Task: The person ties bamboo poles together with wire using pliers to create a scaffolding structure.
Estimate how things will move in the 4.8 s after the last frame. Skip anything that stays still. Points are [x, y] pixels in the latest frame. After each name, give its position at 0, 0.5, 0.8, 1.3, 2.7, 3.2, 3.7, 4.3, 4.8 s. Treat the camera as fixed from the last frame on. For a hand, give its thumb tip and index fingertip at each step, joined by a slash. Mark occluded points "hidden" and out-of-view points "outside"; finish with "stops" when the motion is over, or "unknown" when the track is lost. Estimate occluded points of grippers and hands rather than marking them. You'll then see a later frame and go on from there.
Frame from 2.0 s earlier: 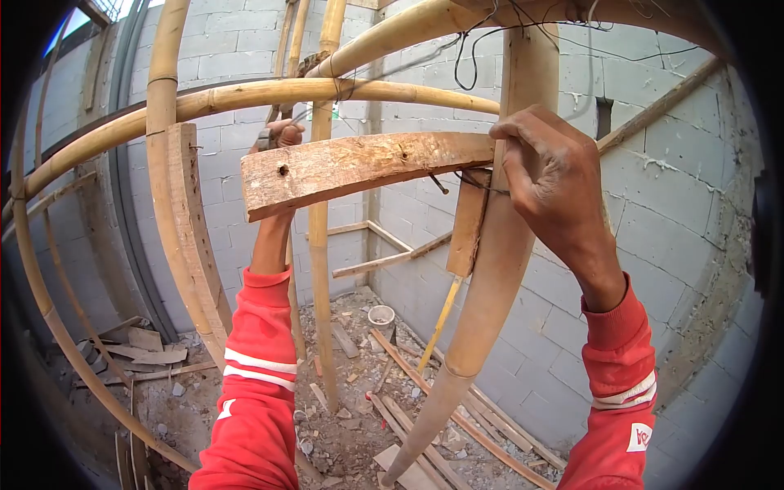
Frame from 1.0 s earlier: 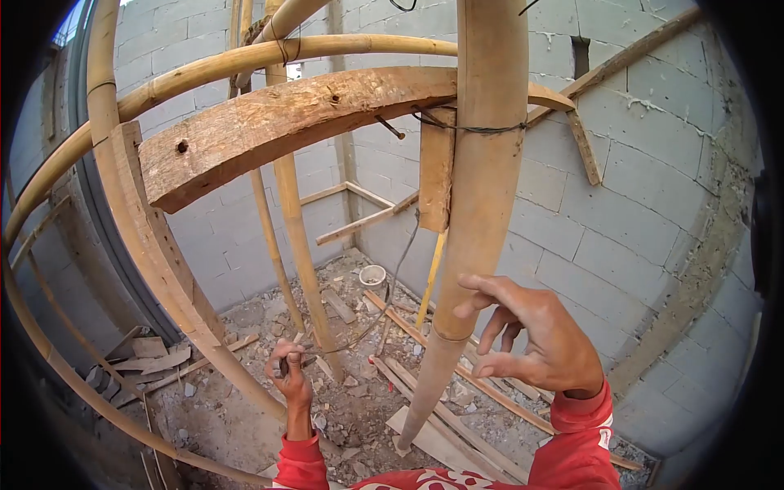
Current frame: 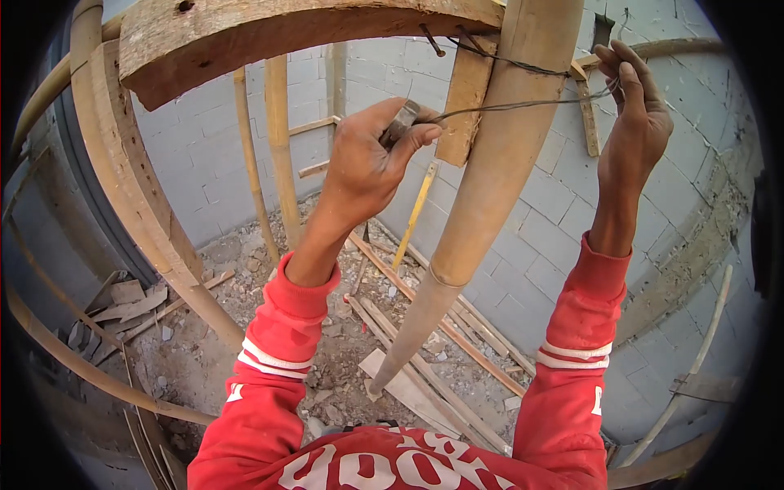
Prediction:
metal pincer pliers with yellow bands: [397, 127] [439, 74] [393, 159] [436, 176] hidden hidden hidden [537, 110] [591, 130]
length of dark tie wire: [527, 104] [538, 74] hidden hidden hidden hidden hidden hidden outside
left hand: [429, 131]/[425, 128] [448, 81]/[448, 77] [456, 93]/[453, 89] [462, 104]/[447, 103] [477, 2]/[498, 7] unknown
right hand: [625, 67]/[612, 45] [577, 31]/[572, 29] [562, 34]/[563, 33] [575, 71]/[568, 65] [556, 3]/outside unknown

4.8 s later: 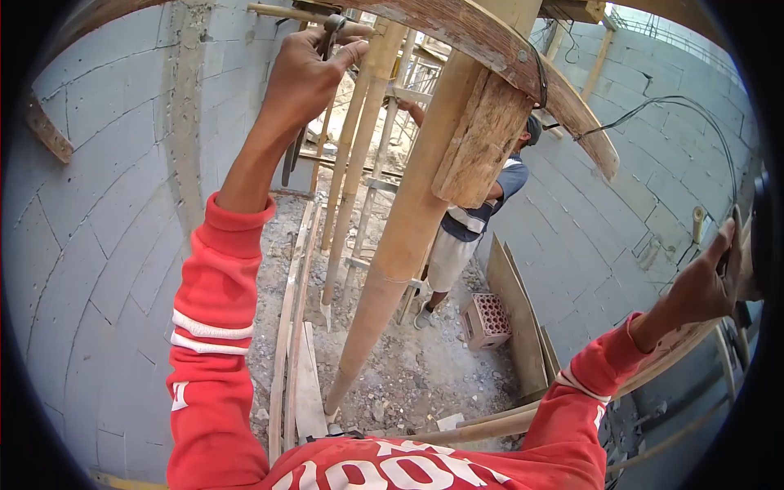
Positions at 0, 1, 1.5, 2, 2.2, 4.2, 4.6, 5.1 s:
metal pincer pliers with yellow bands: [316, 76] [371, 140] [391, 141] [418, 142] [434, 143] hidden hidden hidden
length of dark tie wire: [637, 110] [545, 87] [543, 92] [541, 98] [540, 101] [533, 100] [542, 93] [564, 104]
left hand: [363, 42]/[362, 37] [419, 108]/[431, 99] unknown
right hand: [730, 227]/[733, 219] [567, 60]/[558, 61] unknown

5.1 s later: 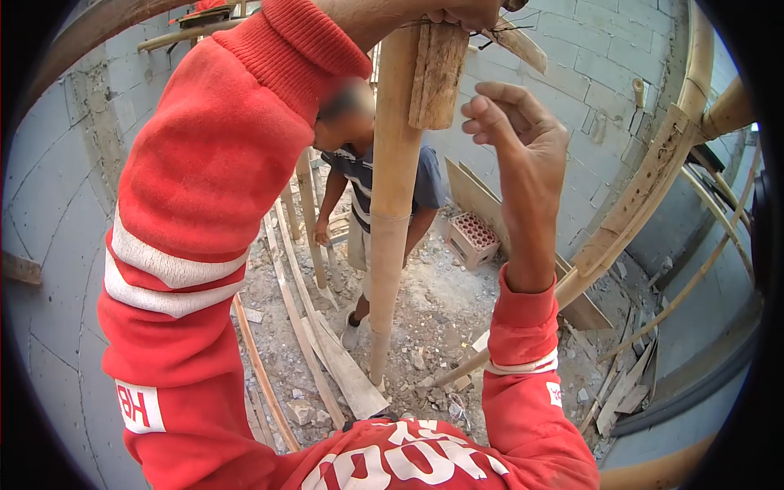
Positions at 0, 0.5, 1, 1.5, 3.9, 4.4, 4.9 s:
metal pincer pliers with yellow bands: hidden [400, 71] [525, 211] [527, 170] hidden [545, 95] [479, 133]
length of dark tie wire: [500, 31] [509, 36] [519, 43] [471, 28] hidden [481, 33] [488, 34]
left hand: [492, 16]/[487, 3] [534, 12]/[517, 3] [520, 69]/[509, 34] [463, 39]/[483, 17] unknown
right hand: [473, 99]/[478, 89] [421, 24]/[418, 13] [512, 234]/[516, 217] [520, 206]/[506, 173] unknown

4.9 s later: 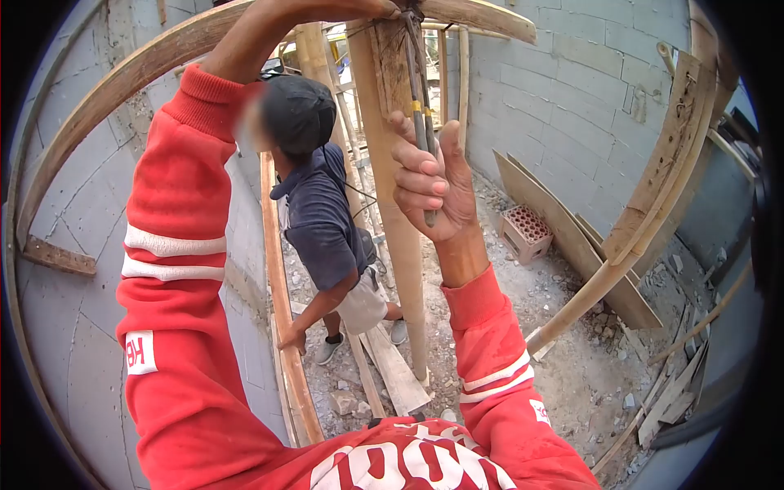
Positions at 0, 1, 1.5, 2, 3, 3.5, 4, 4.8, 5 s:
metal pincer pliers with yellow bands: [420, 105] hidden hidden [438, 96] hidden hidden [548, 102] [540, 106] [513, 174]
length of dark tie wire: [405, 12] hidden hidden [393, 10] hidden hidden [385, 15] stops

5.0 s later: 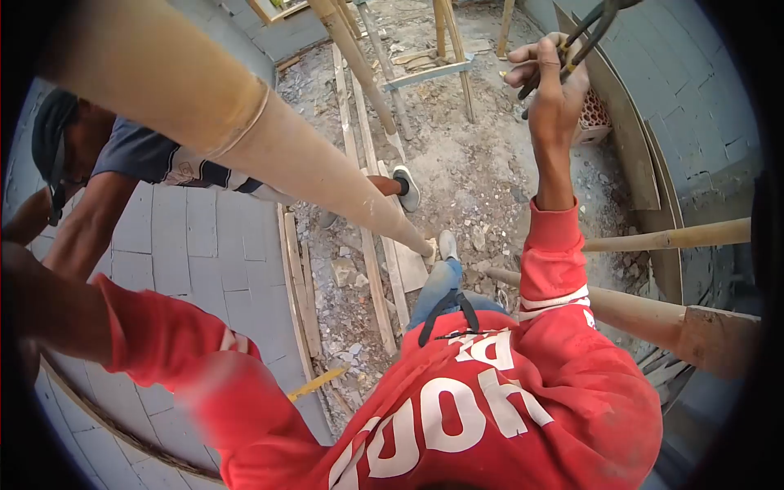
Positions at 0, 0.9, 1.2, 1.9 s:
metal pincer pliers with yellow bands: [576, 44] [431, 120] [407, 85] [372, 74]
right hand: [549, 43]/[536, 46] [423, 128]/[430, 123] [407, 94]/[408, 97] [370, 79]/[374, 82]

